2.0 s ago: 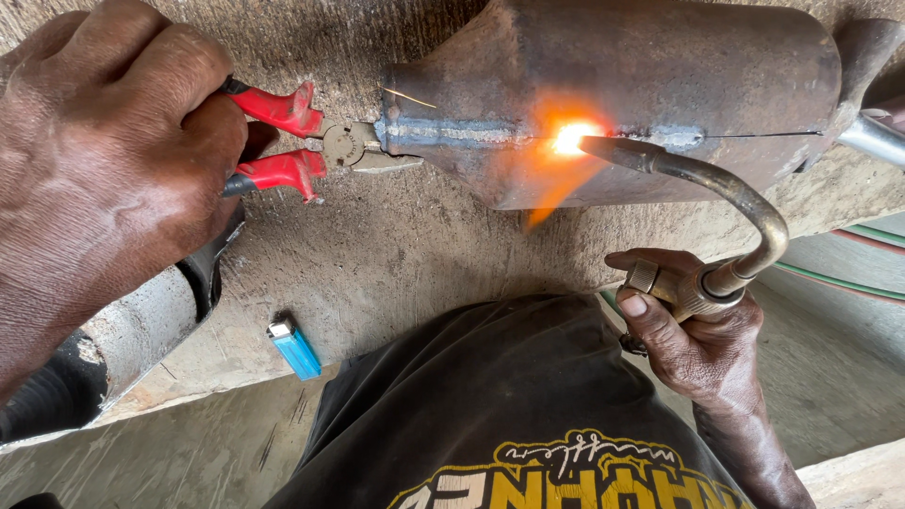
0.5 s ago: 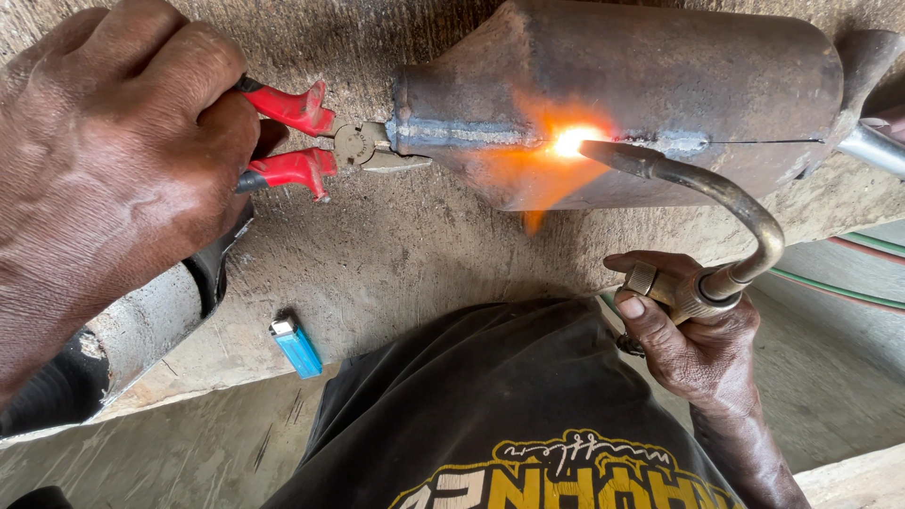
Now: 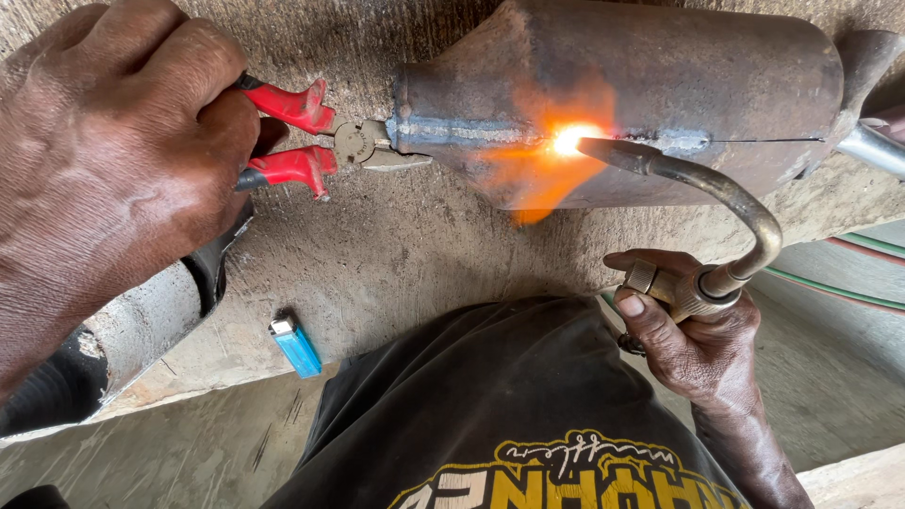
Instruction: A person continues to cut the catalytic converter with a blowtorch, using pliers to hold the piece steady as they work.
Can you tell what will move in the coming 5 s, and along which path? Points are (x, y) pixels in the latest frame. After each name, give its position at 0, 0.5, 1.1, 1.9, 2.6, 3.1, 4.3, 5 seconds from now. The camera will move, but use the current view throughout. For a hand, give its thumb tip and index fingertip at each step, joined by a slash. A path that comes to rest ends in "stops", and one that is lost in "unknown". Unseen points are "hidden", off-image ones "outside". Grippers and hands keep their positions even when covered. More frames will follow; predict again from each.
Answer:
rusty catalytic converter: (628, 107) (628, 106) (626, 104) (626, 105) (623, 107) (621, 105) (611, 111) (609, 111)
left hand: (195, 117)/(192, 147) (207, 122)/(196, 143) (198, 106)/(192, 146) (202, 115)/(192, 147) (186, 99)/(189, 153) (196, 93)/(193, 151) (199, 104)/(192, 151) (201, 103)/(194, 147)

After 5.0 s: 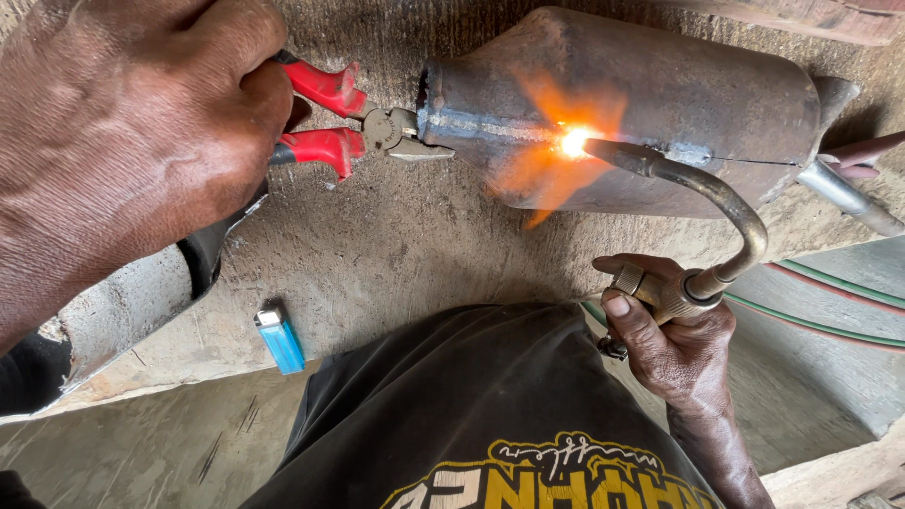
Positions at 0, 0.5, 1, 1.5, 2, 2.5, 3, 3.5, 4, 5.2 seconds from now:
brass gas blowtorch: (693, 293) (696, 296) (693, 293) (693, 293) (693, 292) (688, 292) (690, 291) (690, 288) outside outside
red-handled pliers: (346, 122) (349, 121) (349, 122) (350, 121) (349, 122) (348, 121) (348, 119) (347, 117) (332, 101) (261, 64)
rusty catalytic converter: (628, 117) (626, 117) (623, 116) (619, 116) (617, 116) (617, 116) (616, 113) (618, 113) (645, 114) (556, 56)
left hand: (223, 66)/(210, 111) (211, 67)/(211, 107) (220, 73)/(215, 101) (215, 90)/(218, 97) (229, 93)/(222, 97) (224, 93)/(222, 97) (216, 95)/(212, 106) (229, 82)/(221, 98) (222, 77)/(219, 69) (215, 106)/(207, 57)
right hand: (615, 291)/(605, 271) (614, 294)/(605, 270) (612, 292)/(605, 268) (614, 293)/(604, 273) (611, 289)/(602, 268) (609, 291)/(600, 269) (611, 290)/(601, 268) (610, 286)/(605, 262) (876, 300)/(849, 255) (900, 393)/(846, 388)

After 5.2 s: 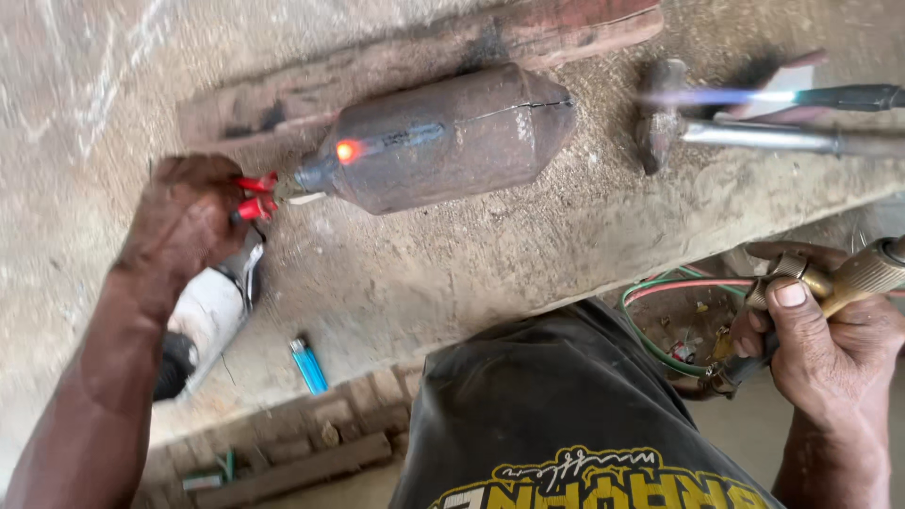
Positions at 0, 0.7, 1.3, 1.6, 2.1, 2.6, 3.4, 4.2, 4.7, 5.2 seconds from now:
brass gas blowtorch: (870, 269) (731, 213) (688, 231) (661, 230) (659, 221) (620, 232) (610, 230) stops
rusty catalytic converter: (441, 141) (451, 131) (454, 139) (461, 142) (456, 145) (459, 144) (457, 155) stops
left hand: (248, 214)/(246, 197) (254, 170)/(241, 205) (265, 195)/(233, 204) (263, 199)/(241, 198) (262, 196)/(232, 206) (260, 190)/(235, 197) (255, 198)/(224, 213) (259, 205)/(254, 207) (259, 200)/(226, 217) (250, 211)/(230, 211)
right hand: (782, 281)/(763, 304) (655, 235)/(646, 215) (620, 241)/(619, 223) (599, 240)/(594, 225) (591, 229)/(593, 212) (566, 243)/(566, 229) (558, 238)/(557, 228) stops

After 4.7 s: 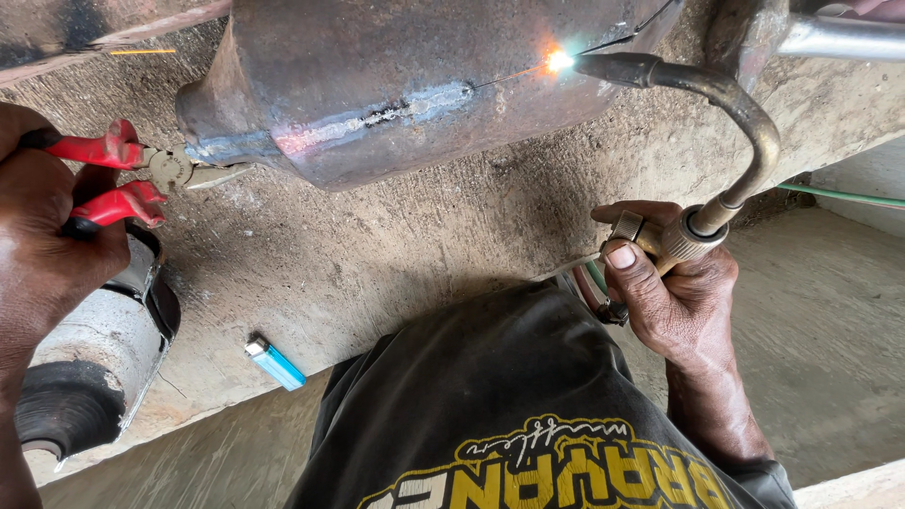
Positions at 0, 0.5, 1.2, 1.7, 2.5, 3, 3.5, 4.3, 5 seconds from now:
brass gas blowtorch: (694, 235) (690, 232) (688, 232) (689, 231) (686, 232) (684, 231) (694, 225) (689, 211) (689, 211)
left hand: (108, 179)/(56, 229) (99, 204)/(60, 219) (110, 188)/(76, 204) (104, 174)/(63, 213) (91, 183)/(54, 214) (108, 195)/(88, 187) (100, 188)/(77, 205) (116, 184)/(89, 193) (118, 183)/(93, 194)

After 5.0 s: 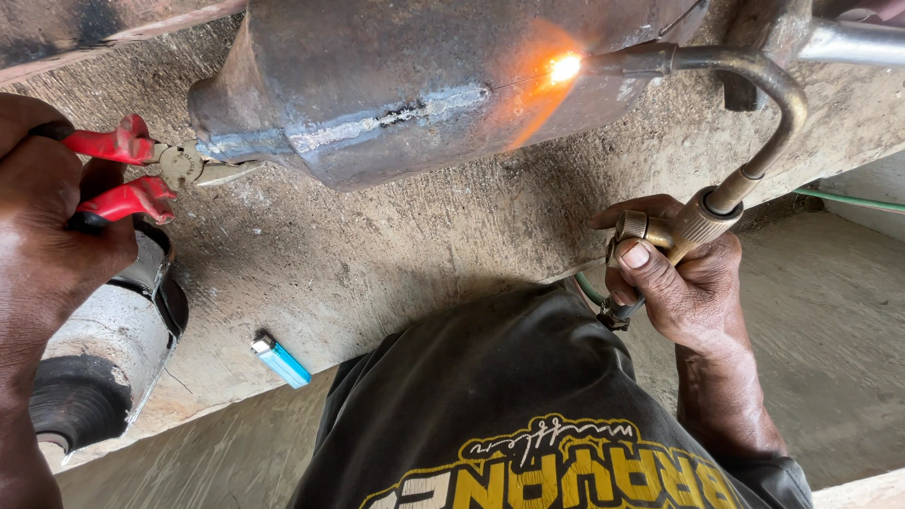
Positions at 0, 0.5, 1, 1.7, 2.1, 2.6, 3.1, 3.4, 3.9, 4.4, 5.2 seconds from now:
brass gas blowtorch: (708, 218) (705, 216) (703, 217) (687, 231) (688, 232) (685, 231) (682, 231) (681, 231) (681, 231) (675, 231) (673, 231)
left hand: (131, 180)/(107, 191) (133, 184)/(87, 205) (125, 182)/(108, 183) (125, 191)/(120, 169) (113, 184)/(88, 195) (139, 169)/(104, 178) (136, 178)/(105, 181) (101, 188)/(80, 207) (111, 186)/(90, 195) (137, 172)/(92, 189) (79, 184)/(84, 198)
right hand: (628, 247)/(603, 217) (624, 244)/(599, 218) (624, 245)/(600, 216) (600, 243)/(595, 215) (600, 244)/(595, 213) (597, 244)/(591, 213) (593, 245)/(591, 213) (593, 244)/(589, 216) (592, 244)/(589, 216) (588, 245)/(585, 214) (586, 245)/(581, 217)

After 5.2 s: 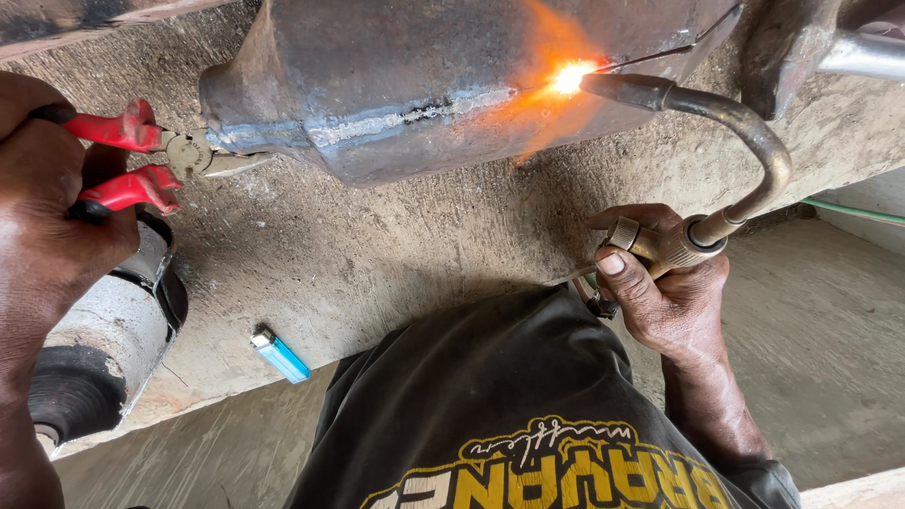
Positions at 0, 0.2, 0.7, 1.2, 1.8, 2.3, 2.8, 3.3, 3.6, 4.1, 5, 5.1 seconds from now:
rusty catalytic converter: (467, 75) (466, 75) (466, 72) (467, 71) (479, 49) (479, 41) stops
left hand: (82, 172)/(88, 187) (96, 171)/(87, 193) (106, 178)/(105, 189) (107, 160)/(79, 191) (124, 153)/(57, 172) (107, 167)/(58, 179) (124, 156)/(63, 169) (125, 139)/(62, 177) (95, 176)/(68, 166) (89, 188)/(67, 169) (93, 183)/(71, 164) (93, 181)/(69, 163)

